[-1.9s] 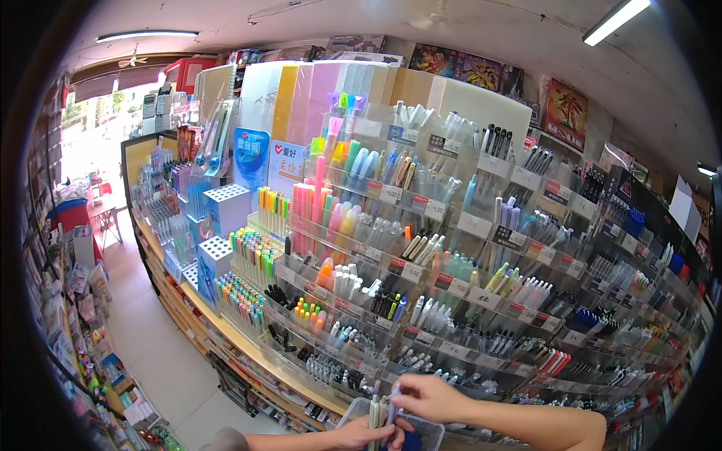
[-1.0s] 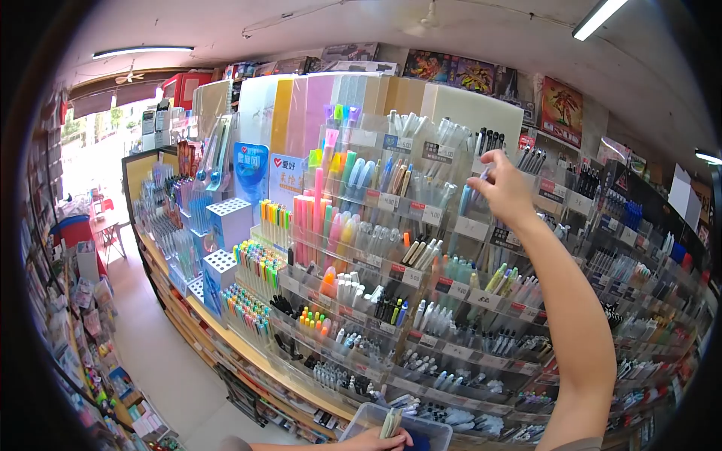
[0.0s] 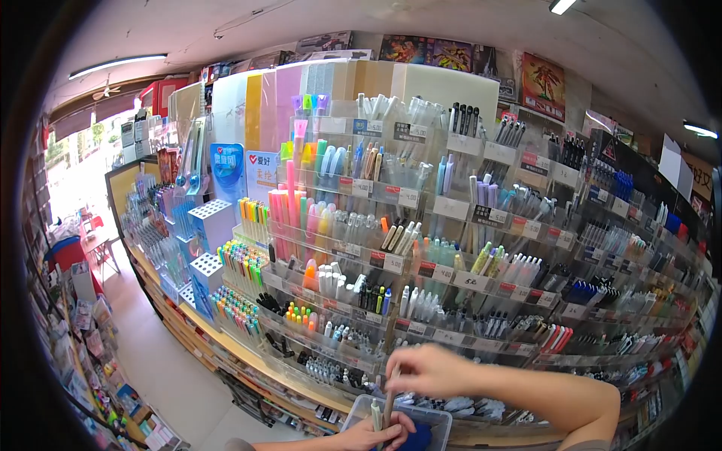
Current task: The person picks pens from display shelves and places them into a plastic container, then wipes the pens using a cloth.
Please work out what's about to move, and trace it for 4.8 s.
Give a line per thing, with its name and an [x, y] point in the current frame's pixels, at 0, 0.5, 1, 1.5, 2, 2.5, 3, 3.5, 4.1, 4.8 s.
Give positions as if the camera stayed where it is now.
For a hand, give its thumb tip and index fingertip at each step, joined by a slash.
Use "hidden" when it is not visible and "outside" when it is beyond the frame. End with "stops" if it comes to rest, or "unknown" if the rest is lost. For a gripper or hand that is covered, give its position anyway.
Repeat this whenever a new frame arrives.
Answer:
tan pen: [390, 397] [493, 135] [457, 168] [456, 180] stops
pale green pen: [376, 419] [385, 421] [386, 421] [383, 412] [377, 412] [493, 150] [464, 174] [464, 178] stops
right hand: [390, 387]/[393, 377] [510, 121]/[513, 123] [452, 172]/[462, 157] [428, 240]/[434, 231] [377, 409]/[380, 402] [518, 117]/[519, 133] [461, 158]/[471, 162] [450, 168]/[442, 156] [480, 179]/[479, 175] [477, 184]/[483, 178]

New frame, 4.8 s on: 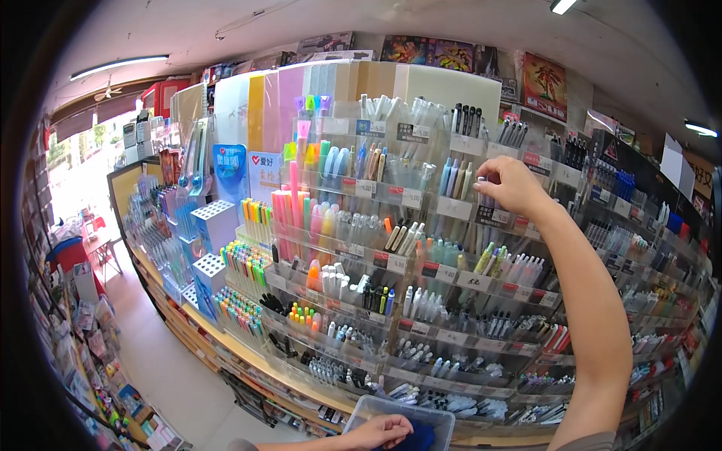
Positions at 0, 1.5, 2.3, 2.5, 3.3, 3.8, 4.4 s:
white pen: [483, 183] [418, 422] [408, 419] [407, 419] [404, 418] [394, 400] [412, 414]
bunch of lavender and teal pens: [492, 194] [492, 194] [490, 195] [489, 195] [516, 170] [430, 384] [409, 426]
left hand: [408, 429]/[412, 432] [421, 429]/[425, 436] [409, 427]/[412, 437] [408, 427]/[411, 435] [405, 423]/[411, 430] [391, 403]/[401, 407] [404, 442]/[410, 418]
right hand: [480, 185]/[485, 178] [423, 364]/[424, 360] [492, 200]/[490, 185] [490, 201]/[485, 189] [538, 147]/[533, 139] [454, 371]/[449, 359] [421, 426]/[418, 416]

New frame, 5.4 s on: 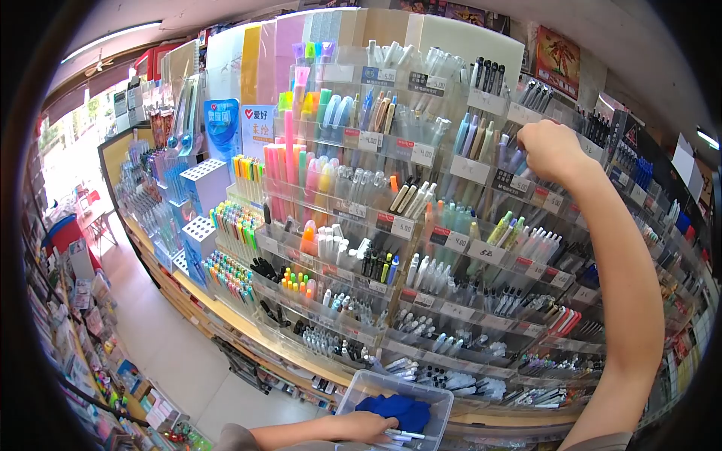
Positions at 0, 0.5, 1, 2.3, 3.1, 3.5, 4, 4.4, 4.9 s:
bunch of tan and purple pens: [513, 159] [505, 153] [511, 157] [530, 159] [576, 146] [405, 404] [387, 425] [378, 436] [378, 436]
blue cloth: [397, 413] [397, 413] [397, 413] [397, 413] [397, 413] [397, 413] [387, 409] [425, 385] [410, 380]
left hand: [390, 440]/[395, 427] [389, 440]/[394, 428] [389, 439]/[389, 428] [392, 440]/[390, 430] [393, 432]/[395, 423] [406, 418]/[410, 385] [383, 440]/[390, 428] [392, 402]/[391, 387] [372, 359]/[374, 352]
right hand: [538, 151]/[532, 148] [520, 139]/[511, 124] [500, 141]/[507, 134] [516, 156]/[510, 147] [599, 110]/[592, 98] [418, 405]/[411, 397] [414, 413]/[411, 405] [455, 359]/[458, 357] [446, 365]/[442, 346]

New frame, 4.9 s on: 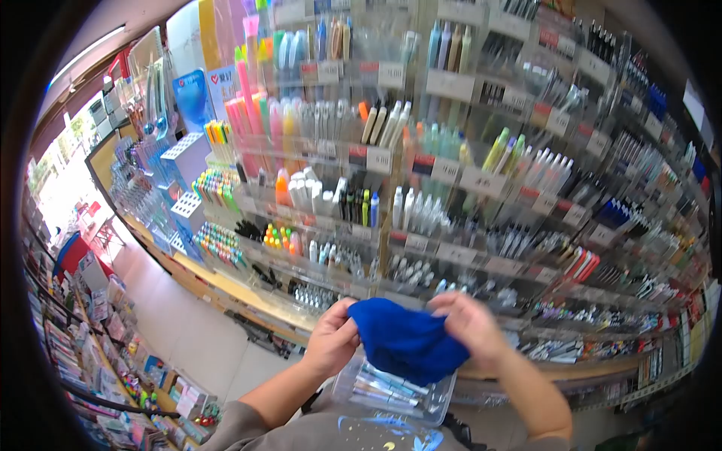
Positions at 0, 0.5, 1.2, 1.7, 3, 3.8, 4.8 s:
blue cloth: [406, 339] [500, 290] [554, 205] [539, 158] [541, 180] [587, 216] [629, 243]
left hand: [358, 317]/[361, 309] [390, 352]/[399, 337] [394, 359]/[399, 354] [393, 356]/[399, 351] [394, 359]/[399, 358] [398, 363]/[402, 361] [394, 392]/[397, 375]
right hand: [443, 321]/[440, 298] [531, 213]/[564, 177] [574, 123]/[566, 108] [510, 30]/[494, 24] [535, 89]/[531, 83] [627, 130]/[632, 124] [708, 171]/[695, 156]

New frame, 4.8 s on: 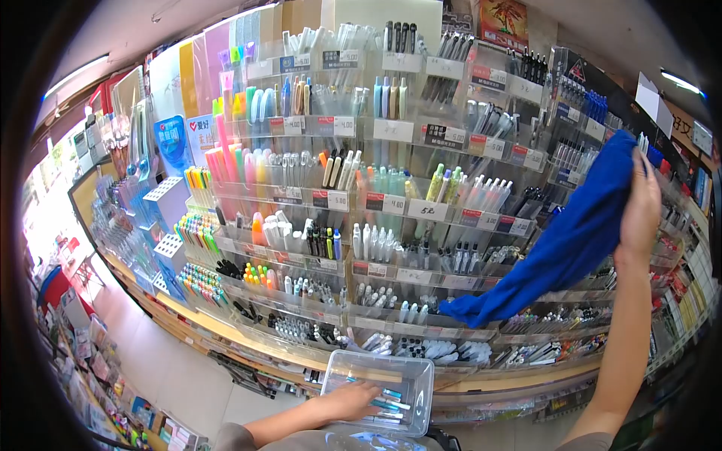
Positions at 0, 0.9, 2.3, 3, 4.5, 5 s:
blue cloth: [564, 239] [411, 376] [427, 374] [417, 382] [401, 376] [423, 369]
left hand: [377, 410]/[378, 393] [382, 383]/[390, 378] [399, 358]/[393, 354] [410, 372]/[409, 368] [403, 405]/[405, 364] [363, 382]/[365, 376]
right hand: [642, 153]/[629, 144] [419, 353]/[419, 354] [445, 355]/[427, 351] [412, 359]/[395, 357] [412, 346]/[382, 353] [461, 358]/[421, 341]

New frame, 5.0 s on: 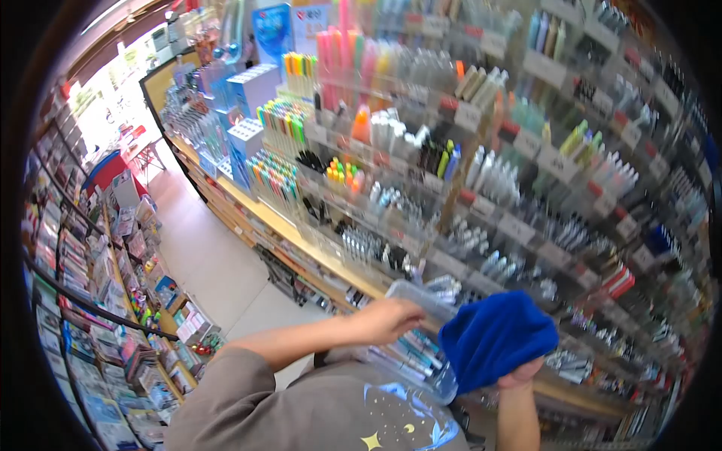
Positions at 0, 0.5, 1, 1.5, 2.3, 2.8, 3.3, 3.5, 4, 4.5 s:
blue cloth: [496, 336] [486, 336] [483, 336] [482, 337] [488, 334] [469, 332] [468, 323] stops
bunch of white and teal pens: [419, 348] [419, 348] [428, 335] [428, 333] [433, 305] [470, 313] [458, 333] [457, 323] [451, 320] [450, 321]
left hand: [417, 326]/[421, 319] [414, 342]/[412, 339] [406, 345]/[404, 344] [398, 343]/[400, 342] [404, 318]/[402, 324] [449, 340]/[445, 351] [448, 346]/[443, 354] [440, 338]/[434, 342] [429, 334]/[428, 333] [429, 333]/[433, 330]
right hand: [539, 339]/[505, 303] [525, 334]/[487, 305] [524, 326]/[489, 304] [524, 325]/[491, 305] [533, 320]/[497, 307] [445, 320]/[441, 316] [483, 290]/[470, 309] [500, 288]/[474, 291] [463, 312]/[452, 306] [481, 306]/[453, 301]

